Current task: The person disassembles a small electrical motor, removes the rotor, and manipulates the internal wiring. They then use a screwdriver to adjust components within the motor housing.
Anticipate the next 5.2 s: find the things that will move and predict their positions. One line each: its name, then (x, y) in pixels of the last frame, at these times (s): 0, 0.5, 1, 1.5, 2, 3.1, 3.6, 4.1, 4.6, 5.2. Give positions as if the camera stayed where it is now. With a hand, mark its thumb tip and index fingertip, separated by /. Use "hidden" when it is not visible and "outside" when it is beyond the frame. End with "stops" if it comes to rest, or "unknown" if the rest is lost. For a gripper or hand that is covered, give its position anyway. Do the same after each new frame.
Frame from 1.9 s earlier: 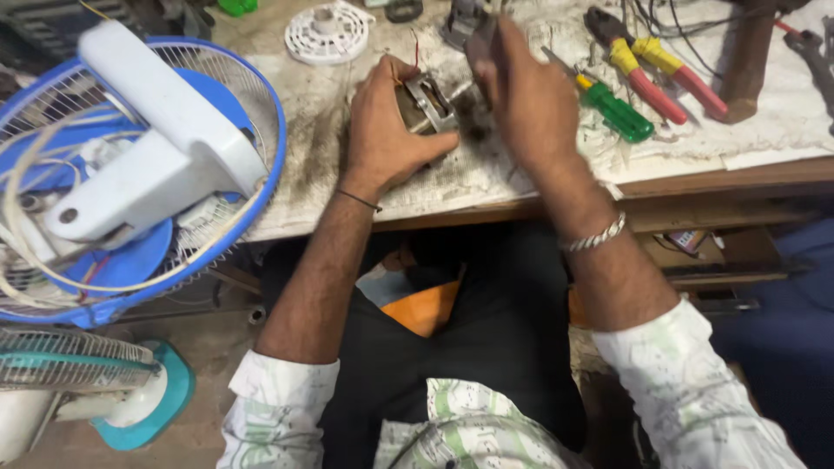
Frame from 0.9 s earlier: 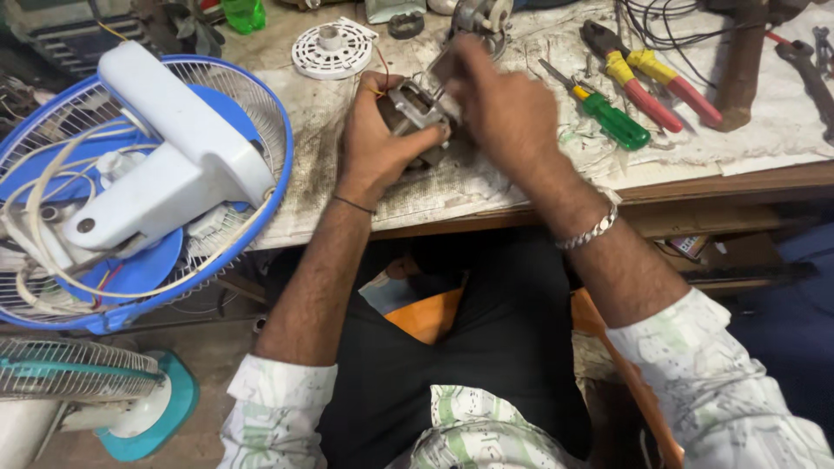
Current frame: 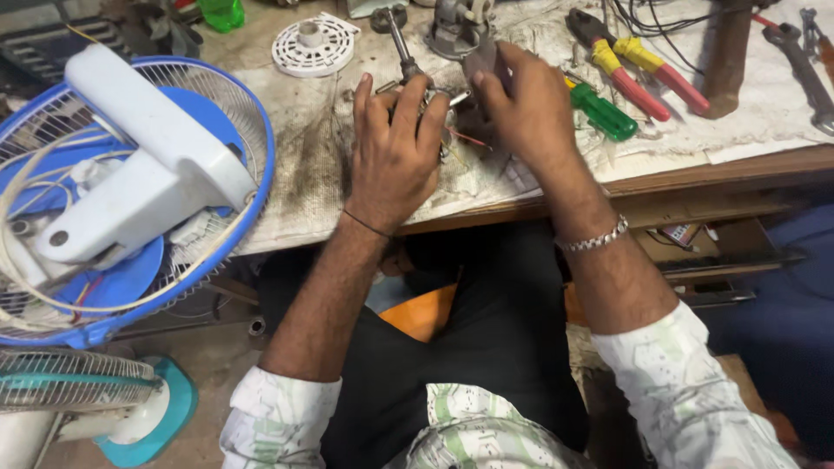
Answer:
brown motor stator with coloured wires: (414, 125) (360, 83) (340, 69) (360, 84) (403, 135) (451, 174) (467, 186) (493, 204) (502, 208) (508, 203)
copper-coloured rotor with steel shaft: (430, 115) (371, 73) (364, 71) (380, 87) (421, 131) hidden hidden hidden (510, 204) (519, 203)
grey cast-metal motor end cover: (438, 111) (388, 82) (379, 83) (396, 95) (428, 128) (472, 154) (487, 164) (543, 152) (608, 123) (605, 132)
flat dark brown abrasive piece: (483, 68) (568, 81) (586, 84) stops
left hand: (426, 134)/(440, 96) (393, 112)/(357, 29) (373, 115)/(358, 27) (390, 131)/(374, 51) (439, 181)/(403, 83) (481, 217)/(446, 140) (495, 225)/(462, 150) (520, 237)/(490, 164) (530, 244)/(498, 167) (538, 245)/(496, 161)
right hand: (465, 91)/(473, 77) (460, 54)/(454, 16) (416, 72)/(422, 60) (412, 75)/(441, 103) (428, 183)/(423, 79) (479, 217)/(462, 128) (499, 222)/(473, 138) (566, 210)/(552, 120) (616, 181)/(623, 98) (544, 199)/(550, 193)

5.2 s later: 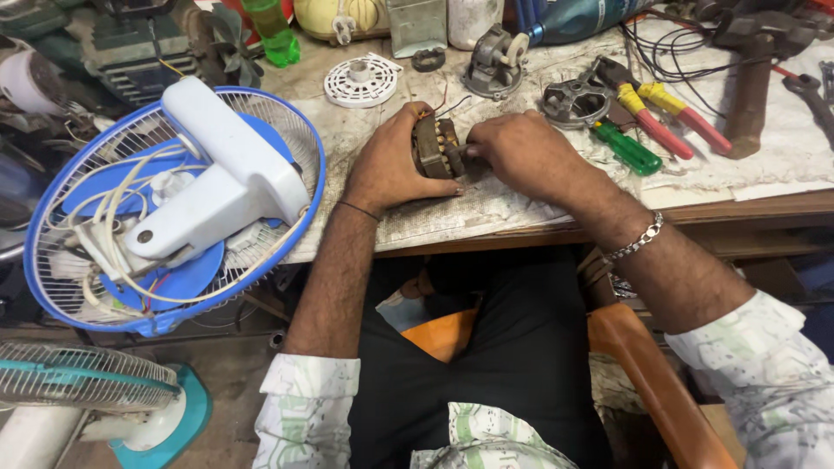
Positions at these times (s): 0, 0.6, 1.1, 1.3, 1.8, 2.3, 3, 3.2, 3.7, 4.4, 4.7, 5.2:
brown motor stator with coloured wires: (434, 147) (440, 147) (451, 152) (438, 156) (442, 154) (512, 129) (518, 164) (491, 187) (472, 193) (457, 185) (460, 179) (465, 186)
copper-coloured rotor with steel shaft: (450, 152) (454, 150) (419, 161) (406, 170) (403, 170) (379, 145) (386, 173) (393, 171) (388, 154) (385, 138) stops
left hand: (458, 191)/(429, 107) (458, 190)/(439, 110) (456, 196)/(405, 82) (437, 200)/(400, 107) (422, 194)/(393, 109) (391, 166)/(366, 108) (396, 185)/(369, 139) (397, 180)/(374, 130) (384, 165)/(380, 130) (474, 212)/(467, 159) (481, 195)/(480, 172) (479, 192)/(483, 185)
right hand: (478, 155)/(486, 150) (480, 150)/(490, 153) (476, 153)/(466, 145) (468, 151)/(465, 138) (439, 196)/(445, 120) (497, 163)/(522, 87) (498, 189)/(540, 140) (475, 218)/(519, 167) (470, 235)/(501, 171) (473, 225)/(483, 150) (510, 198)/(502, 171) (537, 281)/(512, 263)

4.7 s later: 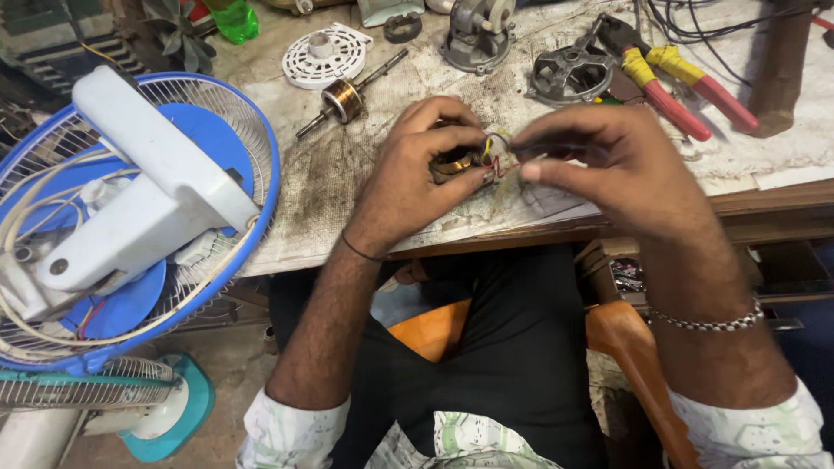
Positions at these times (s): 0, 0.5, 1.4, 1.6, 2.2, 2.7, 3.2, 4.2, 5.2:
brown motor stator with coloured wires: (453, 154) (460, 164) (458, 172) (459, 169) (459, 166) (462, 162) (457, 163) (460, 165) (457, 148)
left hand: (484, 176)/(482, 142) (480, 171)/(486, 161) (481, 184)/(483, 142) (486, 186)/(487, 164) (481, 180)/(494, 161) (494, 173)/(489, 159) (499, 177)/(487, 163) (491, 175)/(488, 155) (474, 190)/(484, 172)
right hand: (526, 179)/(513, 139) (566, 298)/(527, 267) (506, 192)/(495, 179) (515, 184)/(514, 180) (531, 193)/(525, 163) (548, 210)/(521, 199) (560, 187)/(560, 190) (513, 172)/(521, 130) (536, 187)/(511, 142)

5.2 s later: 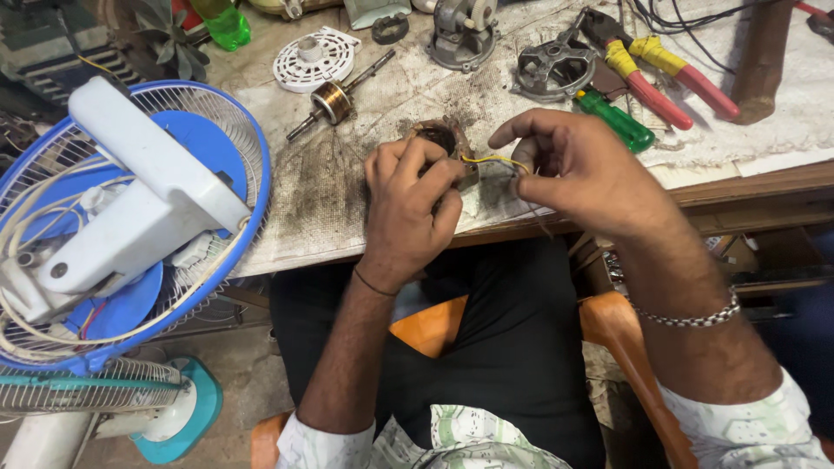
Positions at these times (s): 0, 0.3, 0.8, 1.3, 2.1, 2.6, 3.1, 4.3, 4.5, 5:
left hand: (455, 193)/(463, 175) (458, 205)/(454, 189) (517, 232)/(471, 190) (425, 186)/(425, 182) (374, 249)/(380, 245) (398, 275)/(392, 285) (367, 217)/(378, 238) (413, 155)/(396, 79) (428, 172)/(431, 110) (444, 194)/(415, 95)
right hand: (515, 188)/(490, 146) (528, 184)/(499, 142) (494, 197)/(485, 167) (522, 174)/(508, 162) (545, 186)/(554, 170) (560, 191)/(571, 180) (587, 174)/(586, 159) (548, 172)/(548, 149) (512, 140)/(510, 134) (485, 149)/(479, 146)

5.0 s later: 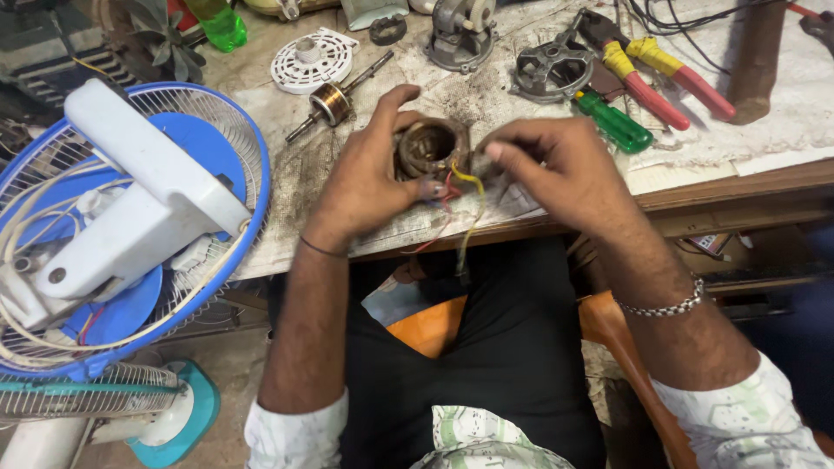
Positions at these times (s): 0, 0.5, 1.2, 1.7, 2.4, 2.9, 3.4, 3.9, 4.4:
left hand: (446, 198)/(415, 96) (406, 149)/(411, 123) (433, 212)/(429, 186) (434, 212)/(428, 195) (442, 197)/(438, 176) (393, 167)/(398, 180) (422, 201)/(423, 184) (414, 171)/(414, 158) (419, 181)/(417, 166)
right hand: (489, 152)/(482, 148) (453, 192)/(453, 120) (454, 201)/(453, 142) (454, 204)/(454, 146) (452, 204)/(454, 145) (450, 202)/(449, 141) (441, 200)/(436, 184) (437, 212)/(438, 206) (441, 207)/(444, 203)

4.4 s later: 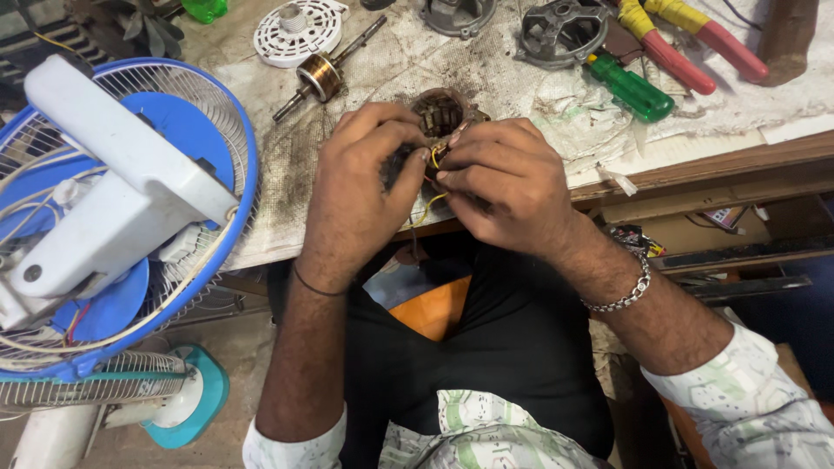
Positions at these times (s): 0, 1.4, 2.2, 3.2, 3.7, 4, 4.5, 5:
brown motor stator with coloured wires: (442, 128) (430, 127) (430, 127) (439, 128) (431, 129) (433, 132) (440, 147) (434, 142)
left hand: (419, 155)/(416, 138) (427, 187)/(421, 158) (418, 188)/(403, 174) (410, 165)/(401, 164) (400, 168)/(386, 106) (430, 186)/(389, 84) (443, 193)/(416, 115) (439, 193)/(408, 113)
right hand: (445, 184)/(449, 180) (458, 175)/(450, 129) (436, 178)/(420, 161) (432, 193)/(473, 51) (443, 178)/(464, 52) (449, 188)/(467, 54) (458, 185)/(447, 93) (514, 140)/(478, 90)

